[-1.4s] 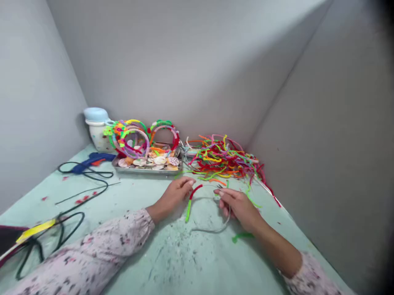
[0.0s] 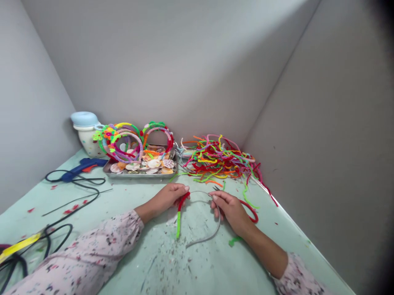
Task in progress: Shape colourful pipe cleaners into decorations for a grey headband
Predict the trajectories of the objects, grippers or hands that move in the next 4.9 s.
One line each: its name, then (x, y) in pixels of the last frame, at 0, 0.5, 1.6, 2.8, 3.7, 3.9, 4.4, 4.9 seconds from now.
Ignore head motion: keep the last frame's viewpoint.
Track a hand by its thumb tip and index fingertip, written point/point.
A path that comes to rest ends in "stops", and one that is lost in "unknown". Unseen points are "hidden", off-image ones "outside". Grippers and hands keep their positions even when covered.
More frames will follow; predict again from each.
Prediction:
grey headband partly wrapped in red and green: (199, 192) (199, 195) (199, 197) (199, 202) stops
left hand: (190, 188)/(184, 200) (193, 195)/(187, 201) (193, 196)/(192, 199) stops
right hand: (214, 196)/(209, 195) (211, 198)/(205, 197) (210, 201)/(205, 200) (228, 156)/(226, 147) (224, 173)/(219, 167) (223, 174)/(219, 164) (225, 172)/(222, 157) (232, 161)/(234, 152)

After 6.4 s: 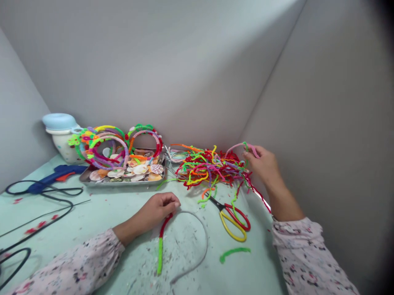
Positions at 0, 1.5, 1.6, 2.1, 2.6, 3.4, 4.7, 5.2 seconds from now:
long green pipe cleaner: hidden hidden hidden hidden hidden (195, 150) (191, 154) (195, 167)
left hand: (181, 204)/(179, 208) (181, 203)/(179, 208) (180, 202)/(179, 207) (178, 197)/(178, 203) (178, 190)/(178, 194) (190, 169)/(192, 171) (188, 161)/(189, 163) (190, 169)/(192, 171)
right hand: (244, 153)/(243, 148) (219, 174)/(216, 160) (220, 175)/(216, 161) (223, 176)/(216, 164) (223, 173)/(217, 166) (225, 168)/(218, 159) (223, 169)/(215, 161) (220, 168)/(214, 160)

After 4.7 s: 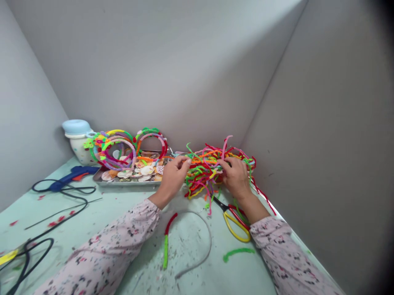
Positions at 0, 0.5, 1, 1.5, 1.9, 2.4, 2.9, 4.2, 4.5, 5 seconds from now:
tangled bunch of colourful pipe cleaners: (208, 170) (209, 168) (211, 170) (214, 170) (213, 170) (219, 169) stops
long green pipe cleaner: (195, 155) (198, 167) (199, 167) (182, 148) (182, 128) (211, 161) (232, 192) (226, 191) (229, 194) (217, 178)
left hand: (191, 161)/(192, 163) (194, 169)/(195, 171) (190, 168)/(191, 170) (168, 149)/(168, 151) (171, 140)/(171, 143) (190, 175)/(191, 181) (201, 203)/(202, 209) (187, 196)/(189, 196) (187, 195)/(189, 195) (193, 206)/(194, 206)
right hand: (226, 170)/(218, 161) (223, 168)/(217, 161) (230, 168)/(223, 160) (236, 170)/(232, 159) (227, 174)/(225, 158) (208, 173)/(200, 172) (214, 192)/(210, 196) (224, 191)/(220, 200) (210, 198)/(210, 195) (211, 195)/(210, 202)

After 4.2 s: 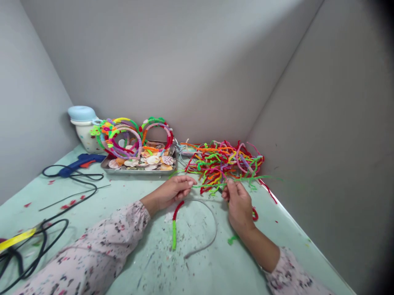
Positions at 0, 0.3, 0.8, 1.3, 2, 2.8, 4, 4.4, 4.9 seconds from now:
grey headband partly wrapped in red and green: (199, 201) (199, 201) (199, 201) (200, 200) (199, 199) (201, 195) (206, 203) (212, 210) (215, 212)
long green pipe cleaner: (233, 181) (235, 183) (224, 168) (231, 169) (233, 169) (235, 169) (225, 168) stops
left hand: (195, 184)/(196, 185) (195, 183)/(197, 184) (201, 193)/(201, 194) (202, 196)/(200, 199) (199, 189)/(197, 193) (199, 188)/(197, 193) (203, 201)/(198, 207) (203, 203)/(201, 210) (203, 207)/(198, 211)
right hand: (231, 180)/(227, 190) (218, 186)/(217, 184) (218, 184)/(217, 191) (222, 181)/(221, 188) (226, 182)/(225, 186) (211, 193)/(209, 188) (206, 192)/(209, 200) (207, 192)/(212, 202) (209, 187)/(214, 199)

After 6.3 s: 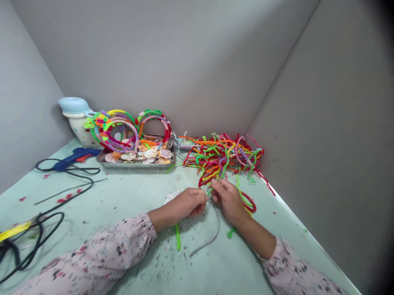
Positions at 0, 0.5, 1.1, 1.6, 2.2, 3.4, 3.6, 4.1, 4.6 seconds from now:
grey headband partly wrapped in red and green: (211, 202) (214, 210) (214, 208) (214, 209) (216, 211) (215, 209) (215, 210) (215, 208) (214, 206)
left hand: (205, 201)/(202, 208) (204, 208)/(202, 211) (206, 195)/(209, 205) (210, 200)/(210, 204) (206, 206)/(205, 207) (210, 198)/(208, 203) (209, 198)/(208, 202) stops

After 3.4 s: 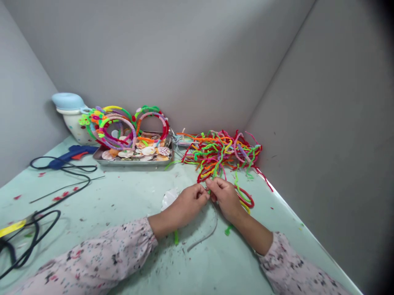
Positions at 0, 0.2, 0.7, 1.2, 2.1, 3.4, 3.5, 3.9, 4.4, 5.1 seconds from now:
grey headband partly wrapped in red and green: (213, 206) (214, 207) (213, 205) (212, 203) (212, 203) (215, 209) (215, 209) (215, 207) (194, 191) (195, 192)
left hand: (208, 195)/(207, 201) (207, 195)/(206, 199) (205, 195)/(204, 198) (204, 193)/(206, 197) (203, 200)/(203, 199) (210, 199)/(215, 203) (211, 199)/(215, 203) (209, 191)/(212, 200) (215, 204)/(212, 207) (216, 210)/(214, 211)
right hand: (207, 180)/(213, 194) (207, 179)/(214, 195) (206, 179)/(215, 192) (210, 178)/(211, 188) (210, 178)/(213, 188) (212, 178)/(213, 186) (212, 177)/(213, 186) (214, 175)/(213, 182) (212, 177)/(213, 185) (213, 177)/(214, 185)

